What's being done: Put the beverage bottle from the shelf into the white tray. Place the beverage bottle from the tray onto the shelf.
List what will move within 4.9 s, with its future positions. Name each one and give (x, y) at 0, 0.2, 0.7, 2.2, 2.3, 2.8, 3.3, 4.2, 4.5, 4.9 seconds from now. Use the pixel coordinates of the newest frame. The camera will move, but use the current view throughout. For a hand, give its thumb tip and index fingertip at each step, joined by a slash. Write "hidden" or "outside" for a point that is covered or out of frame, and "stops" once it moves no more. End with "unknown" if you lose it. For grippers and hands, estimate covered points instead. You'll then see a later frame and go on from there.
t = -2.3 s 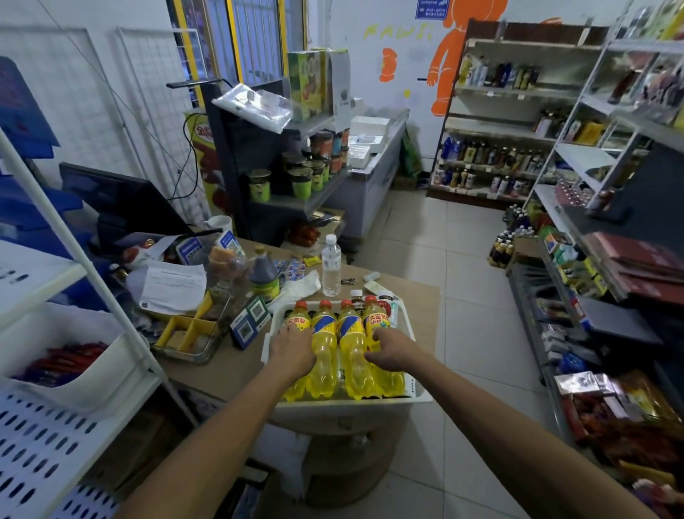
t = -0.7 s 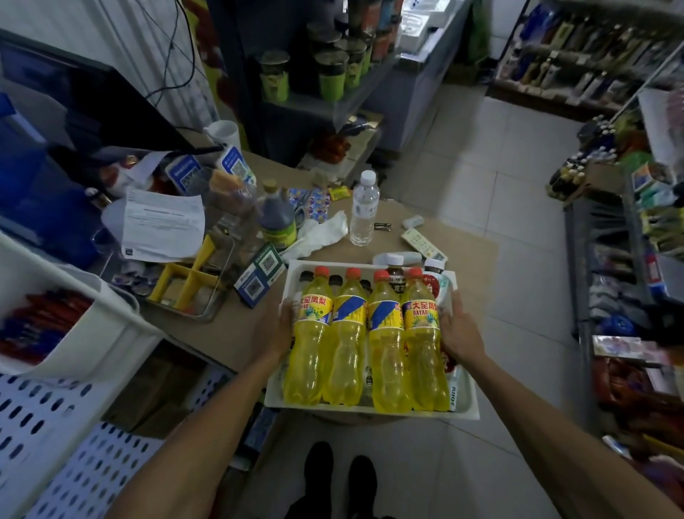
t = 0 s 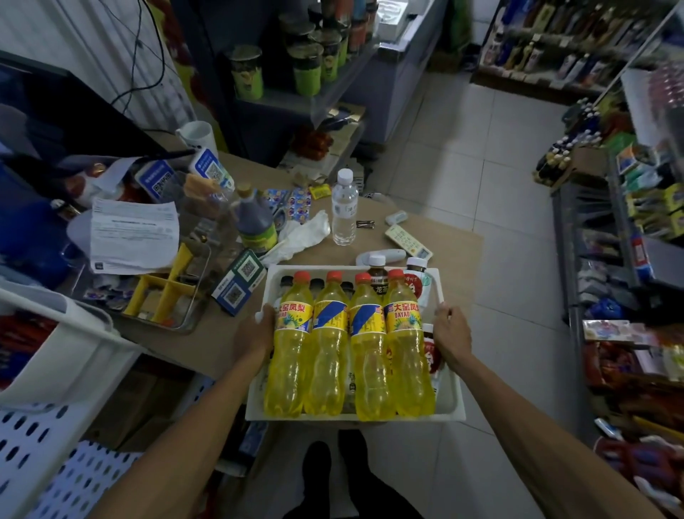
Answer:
white plastic tray: (355, 345) (355, 345) (355, 345) (386, 367) (399, 370) (549, 359) (657, 296) (643, 139) (647, 95) (646, 49)
yellow soda bottle, red-lettered label: (290, 345) (289, 344) (287, 345) (311, 362) (320, 358) (455, 306) (579, 253) (598, 115) (606, 80) (610, 39)
yellow soda bottle, blue-striped label: (327, 345) (326, 344) (325, 345) (352, 363) (364, 362) (512, 330) (627, 270) (627, 123) (633, 83) (631, 42)
yellow soda bottle, blue-striped label: (370, 348) (368, 347) (368, 348) (396, 370) (410, 369) (563, 352) (667, 293) (653, 139) (653, 97) (650, 52)
yellow soda bottle, red-lettered label: (408, 345) (406, 344) (407, 346) (440, 374) (456, 376) (627, 387) outside outside outside (678, 54)
left hand: (267, 304)/(273, 322) (266, 303)/(271, 322) (267, 297)/(270, 322) (295, 305)/(292, 331) (308, 300)/(298, 321) (465, 246)/(423, 269) (588, 210)/(538, 229) (608, 84)/(571, 107) (613, 54)/(582, 78) (614, 15)/(590, 39)
right hand: (445, 302)/(440, 313) (442, 300)/(436, 322) (442, 303)/(432, 329) (478, 325)/(467, 356) (498, 327)/(484, 356) outside/(679, 376) outside outside outside outside

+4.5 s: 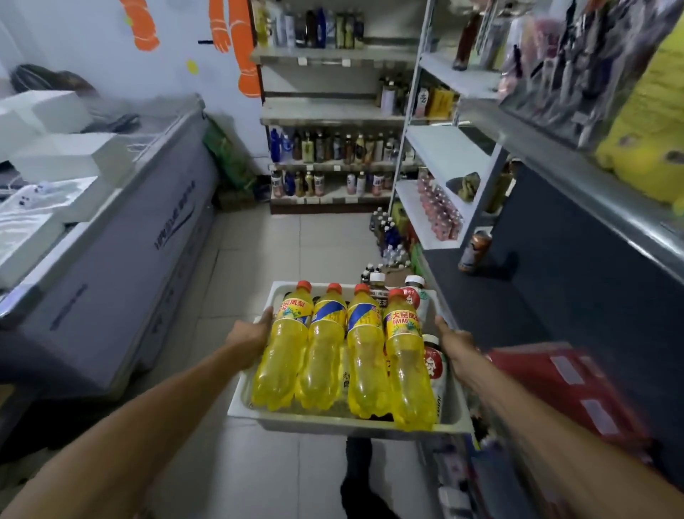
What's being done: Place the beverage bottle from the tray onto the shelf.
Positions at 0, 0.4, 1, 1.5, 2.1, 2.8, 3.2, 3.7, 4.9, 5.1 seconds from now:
white plastic tray: (352, 361) (353, 251) (335, 187) (358, 165) (391, 148) (422, 152) (430, 150) (430, 143) (438, 138) (437, 135)
yellow soda bottle, red-lettered label: (284, 347) (305, 238) (304, 167) (331, 145) (374, 122) (415, 124) (421, 121) (421, 114) (428, 111) (427, 109)
yellow soda bottle, blue-striped label: (323, 347) (332, 232) (321, 165) (344, 143) (382, 123) (419, 126) (424, 124) (425, 117) (432, 113) (430, 111)
yellow soda bottle, blue-striped label: (366, 351) (362, 233) (340, 170) (359, 149) (391, 132) (424, 135) (429, 135) (430, 127) (437, 123) (436, 120)
yellow soda bottle, red-lettered label: (407, 361) (389, 230) (356, 169) (372, 148) (399, 134) (426, 140) (432, 140) (433, 132) (440, 128) (439, 125)
left hand: (277, 306)/(260, 337) (298, 206)/(287, 234) (302, 143)/(298, 160) (331, 128)/(327, 141) (380, 108)/(375, 118) (426, 114)/(416, 125) (433, 110)/(421, 122) (412, 113)/(408, 125) stops
right hand: (441, 316)/(444, 332) (408, 210)/(407, 227) (380, 158)/(382, 175) (392, 139)/(391, 148) (420, 127)/(412, 133) (447, 134)/(438, 136) (453, 133)/(444, 135) (429, 132)/(419, 142) (431, 131)/(426, 137) (429, 128)/(422, 137)

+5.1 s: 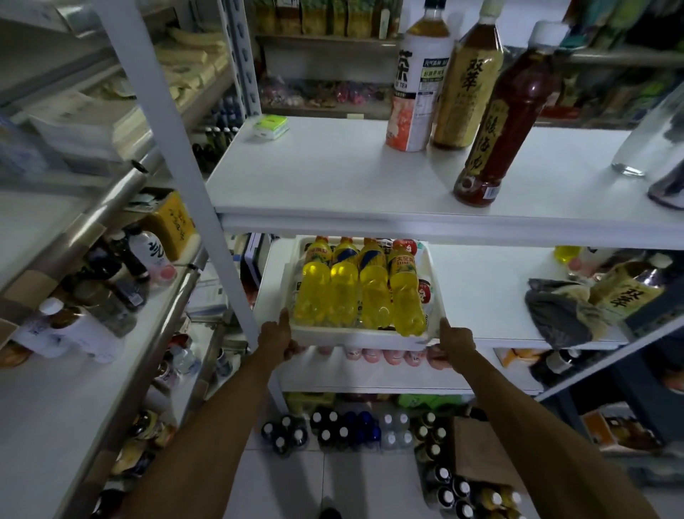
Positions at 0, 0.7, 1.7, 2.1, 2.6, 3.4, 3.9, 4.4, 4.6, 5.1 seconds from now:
yellow soda bottle, red-lettered label: (314, 281) (317, 291) (312, 280) (312, 281) (311, 313) (382, 361) outside hidden hidden hidden
yellow soda bottle, blue-striped label: (343, 282) (348, 293) (340, 279) (340, 282) (348, 302) (442, 345) (399, 385) outside hidden hidden
left hand: (285, 308)/(290, 333) (281, 318)/(283, 307) (331, 279)/(322, 269) (328, 272)/(311, 262) (337, 311)/(310, 302) (398, 364)/(337, 332) (308, 448)/(164, 456) unknown
right hand: (442, 317)/(438, 338) (401, 324)/(411, 323) (332, 279)/(350, 267) (326, 275)/(354, 255) (322, 294)/(338, 284) (415, 364)/(427, 318) (352, 439)/(377, 321) unknown

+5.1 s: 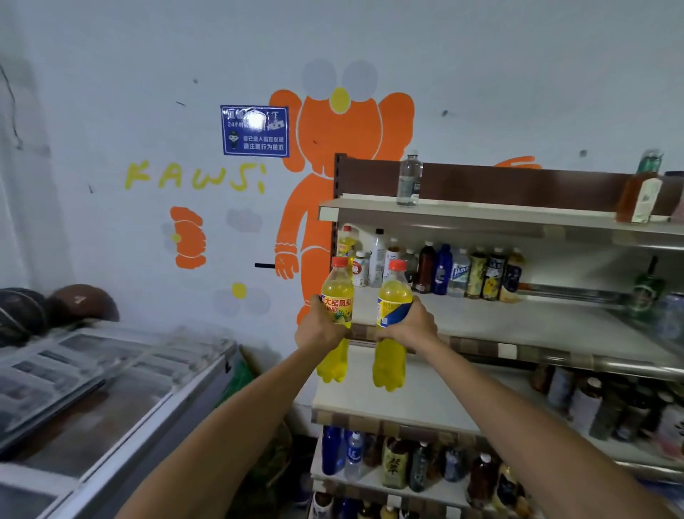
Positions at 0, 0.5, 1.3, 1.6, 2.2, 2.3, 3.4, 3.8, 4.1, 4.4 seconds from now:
yellow soda bottle, red-lettered label: (336, 319) (297, 316) (315, 276) (319, 270) (337, 264) (338, 264) (344, 257) stops
yellow soda bottle, blue-striped label: (392, 325) (338, 310) (341, 271) (338, 264) (351, 255) (353, 254) (343, 258) stops
left hand: (355, 331)/(326, 308) (314, 325)/(288, 306) (327, 280)/(309, 267) (329, 274)/(314, 262) (342, 270)/(332, 258) (343, 269)/(333, 257) (334, 286)/(338, 270) (346, 294)/(334, 277) stops
right hand: (372, 335)/(400, 307) (327, 319)/(353, 300) (332, 282)/(351, 270) (333, 276)/(350, 266) (346, 262)/(365, 254) (347, 260)/(366, 252) (336, 271)/(354, 260) (332, 272)/(347, 264) stops

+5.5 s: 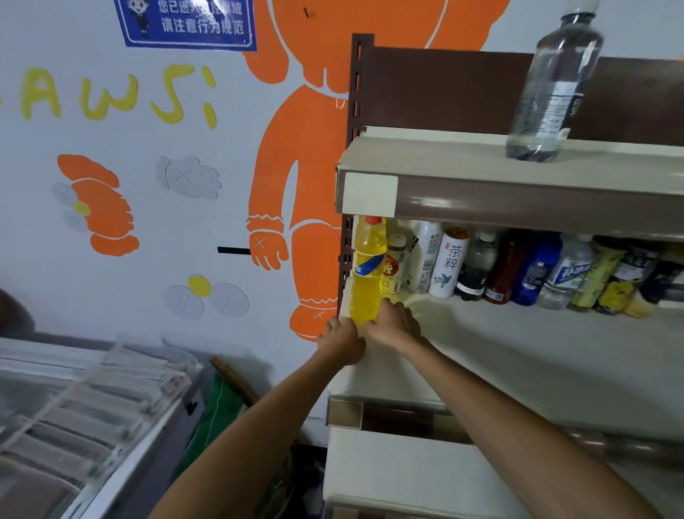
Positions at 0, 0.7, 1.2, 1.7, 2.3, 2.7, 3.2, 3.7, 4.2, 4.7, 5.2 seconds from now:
left hand: (363, 339)/(346, 323) (411, 423)/(405, 387) outside/(636, 503) outside unknown
right hand: (367, 321)/(382, 310) (425, 390)/(431, 394) outside unknown

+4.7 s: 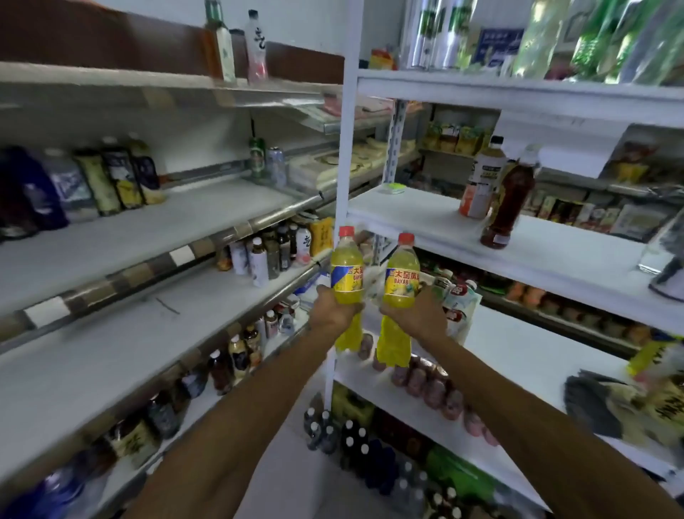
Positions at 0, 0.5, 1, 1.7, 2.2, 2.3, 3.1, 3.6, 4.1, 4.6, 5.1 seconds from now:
yellow soda bottle, blue-striped label: (346, 289) (177, 343) outside outside outside outside outside outside stops
yellow soda bottle, red-lettered label: (399, 301) (249, 319) (42, 401) outside outside outside outside outside outside outside outside
left hand: (366, 302)/(335, 295) (208, 352)/(167, 357) outside outside outside outside outside outside outside outside outside
right hand: (377, 306)/(409, 296) (229, 343)/(260, 311) (11, 443)/(64, 377) outside outside outside outside outside outside outside outside

